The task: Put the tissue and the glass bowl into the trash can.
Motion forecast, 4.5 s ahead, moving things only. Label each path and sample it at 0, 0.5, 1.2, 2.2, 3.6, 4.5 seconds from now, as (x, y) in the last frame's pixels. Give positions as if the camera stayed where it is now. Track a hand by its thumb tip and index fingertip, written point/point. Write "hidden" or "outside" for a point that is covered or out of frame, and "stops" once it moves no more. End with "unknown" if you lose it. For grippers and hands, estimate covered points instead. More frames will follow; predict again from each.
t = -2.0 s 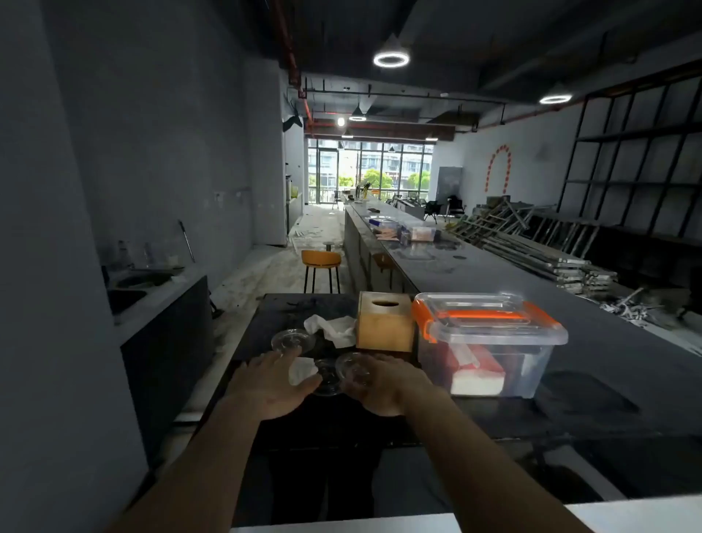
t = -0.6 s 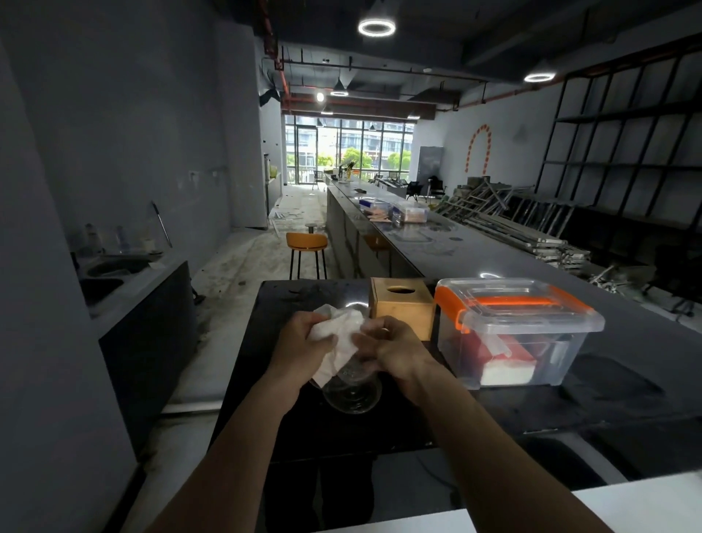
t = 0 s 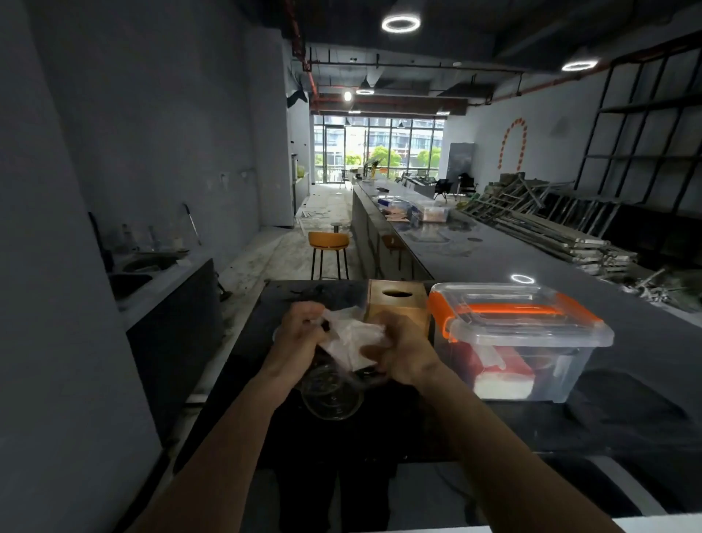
crumpled white tissue: (353, 342) (358, 352) (358, 346) (354, 317) (371, 347) outside
clear glass bowl: (362, 360) (371, 364) (357, 358) (347, 328) (371, 356) outside
clear round dish: (331, 395) (332, 380) hidden hidden hidden hidden
left hand: (323, 332)/(327, 314) (342, 394)/(326, 351) (298, 315)/(292, 307) (319, 292)/(329, 289) (365, 347)/(355, 317) outside
right hand: (364, 351)/(363, 328) (373, 355)/(362, 341) (361, 344)/(361, 319) (353, 322)/(364, 306) (379, 349)/(383, 323) outside

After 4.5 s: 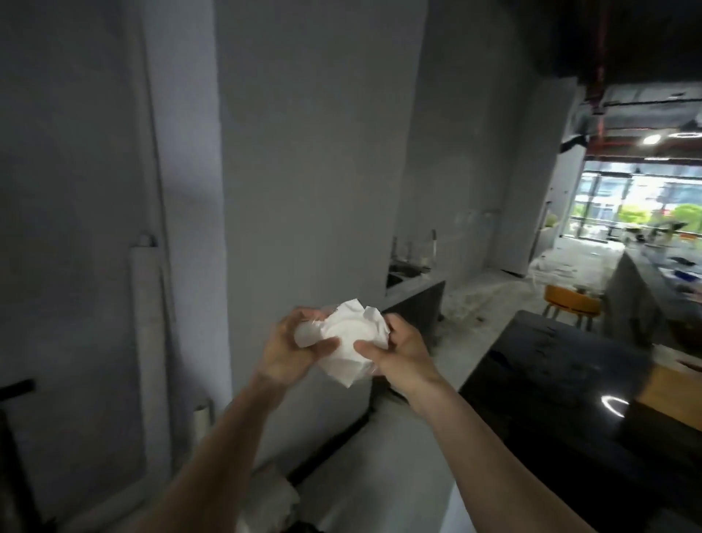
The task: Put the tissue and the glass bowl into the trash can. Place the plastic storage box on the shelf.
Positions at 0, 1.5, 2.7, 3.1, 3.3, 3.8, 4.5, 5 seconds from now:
crumpled white tissue: (350, 340) (283, 393) outside outside outside outside hidden hidden
clear glass bowl: (351, 346) (284, 396) outside (291, 529) (291, 529) hidden hidden hidden
left hand: (337, 346)/(325, 325) (275, 398)/(263, 385) outside (289, 528)/(274, 515) (291, 507)/(279, 491) (308, 466)/(296, 448) (387, 481)/(368, 443) (436, 528)/(430, 471)
right hand: (353, 348)/(366, 333) (288, 394)/(294, 382) outside outside/(305, 519) (295, 515)/(305, 498) (319, 466)/(327, 447) (405, 492)/(421, 459) outside/(515, 528)

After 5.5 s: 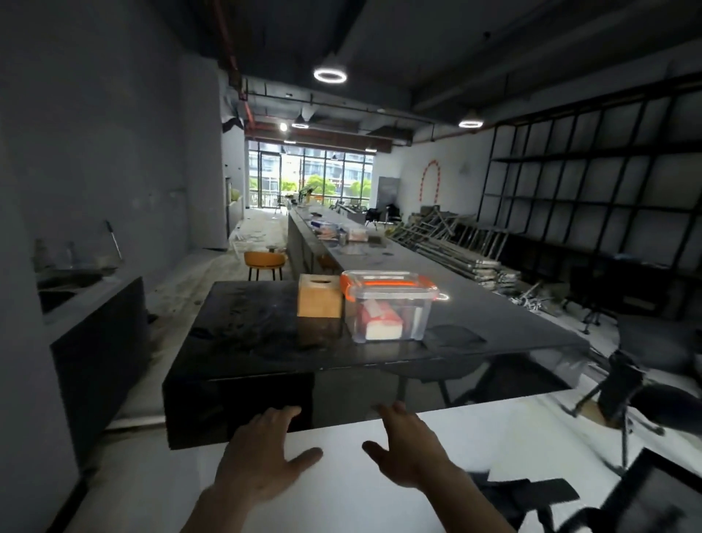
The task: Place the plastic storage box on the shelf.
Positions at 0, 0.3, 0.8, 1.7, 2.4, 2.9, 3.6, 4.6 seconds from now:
clear plastic storage box with orange latches: (389, 306) (389, 306) (389, 306) (390, 302) (400, 288) (408, 285) (308, 316) hidden
left hand: (323, 443)/(302, 401) (389, 367)/(355, 332) (381, 303)/(349, 299) (367, 274)/(352, 279) (385, 254)/(359, 260) (386, 251)/(363, 252) (262, 273)/(254, 287) unknown
right hand: (366, 439)/(373, 403) (423, 381)/(426, 348) (437, 325)/(446, 312) (417, 276)/(421, 284) (428, 265)/(431, 271) (437, 262)/(441, 268) (332, 273)/(337, 284) unknown

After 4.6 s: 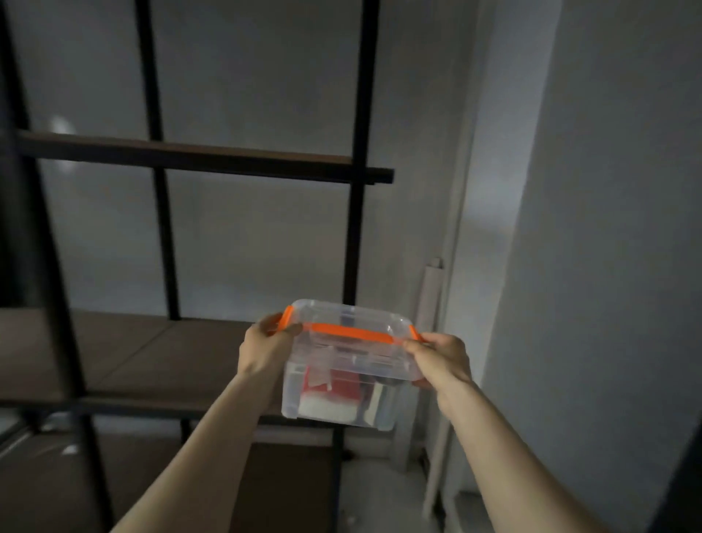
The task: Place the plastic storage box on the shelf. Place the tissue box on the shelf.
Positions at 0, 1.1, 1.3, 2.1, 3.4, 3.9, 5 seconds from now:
clear plastic storage box with orange latches: (348, 363) (190, 341) (188, 326) (185, 331) (186, 345) (176, 336) hidden
left hand: (305, 321)/(294, 319) (151, 320)/(143, 316) (155, 308)/(149, 311) (160, 331)/(165, 328) (162, 345)/(162, 342) (166, 336)/(166, 324) (314, 419)/(334, 389)
right hand: (400, 340)/(406, 340) (228, 319)/(243, 318) (223, 310)/(235, 309) (210, 324)/(217, 321) (207, 342)/(223, 339) (200, 338)/(219, 333) (366, 463)/(399, 452)

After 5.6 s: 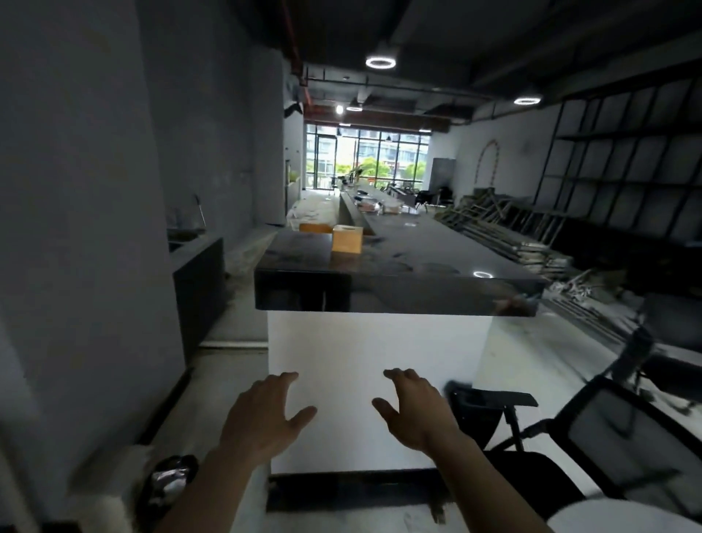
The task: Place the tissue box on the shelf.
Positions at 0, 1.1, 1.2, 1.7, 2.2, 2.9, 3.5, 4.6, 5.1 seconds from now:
wooden tissue box: (348, 238) (348, 238) (348, 238) (347, 239) (334, 220) (164, 244) outside outside outside
left hand: (314, 403)/(295, 368) (329, 225)/(320, 230) (329, 219)/(321, 225) (332, 224)/(329, 232) (323, 208)/(323, 211) (140, 235)/(133, 238) outside outside outside
right hand: (376, 396)/(386, 368) (368, 235)/(372, 236) (366, 227)/(370, 230) (360, 228)/(360, 233) (343, 210)/(342, 213) (177, 229)/(175, 236) outside outside outside

